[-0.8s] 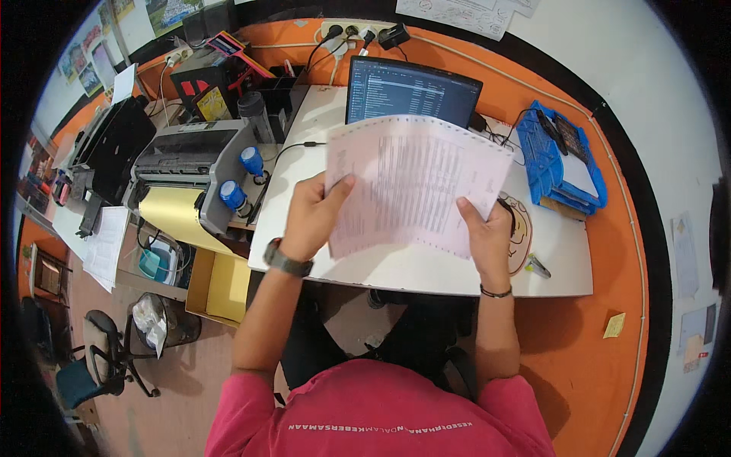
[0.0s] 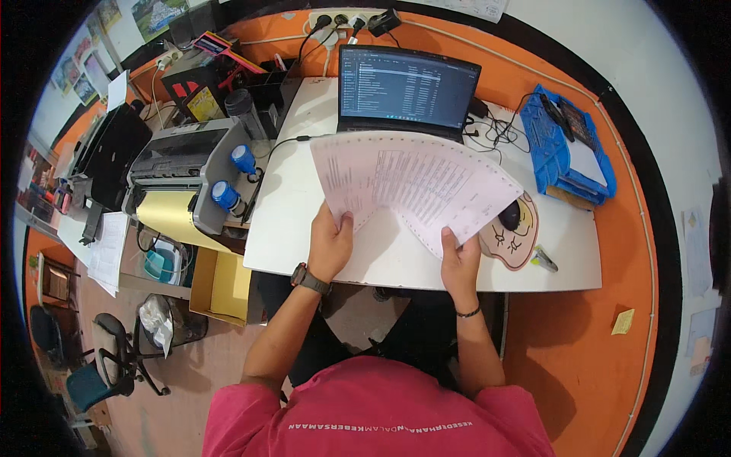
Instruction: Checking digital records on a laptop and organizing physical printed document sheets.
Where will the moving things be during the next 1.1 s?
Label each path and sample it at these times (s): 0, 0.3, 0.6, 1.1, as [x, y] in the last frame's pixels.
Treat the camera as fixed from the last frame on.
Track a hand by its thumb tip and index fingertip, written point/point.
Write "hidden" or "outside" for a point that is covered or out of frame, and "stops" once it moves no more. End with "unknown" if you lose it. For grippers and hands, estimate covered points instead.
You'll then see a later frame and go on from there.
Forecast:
pink printed document sheets: [409, 183] [420, 209] [404, 212] [400, 207]
left hand: [347, 212]/[348, 193] [352, 171]/[367, 155] [363, 162]/[380, 148] [344, 240]/[340, 213]
right hand: [446, 227]/[452, 211] [431, 257]/[431, 240] [395, 284]/[386, 291] [290, 239]/[285, 225]

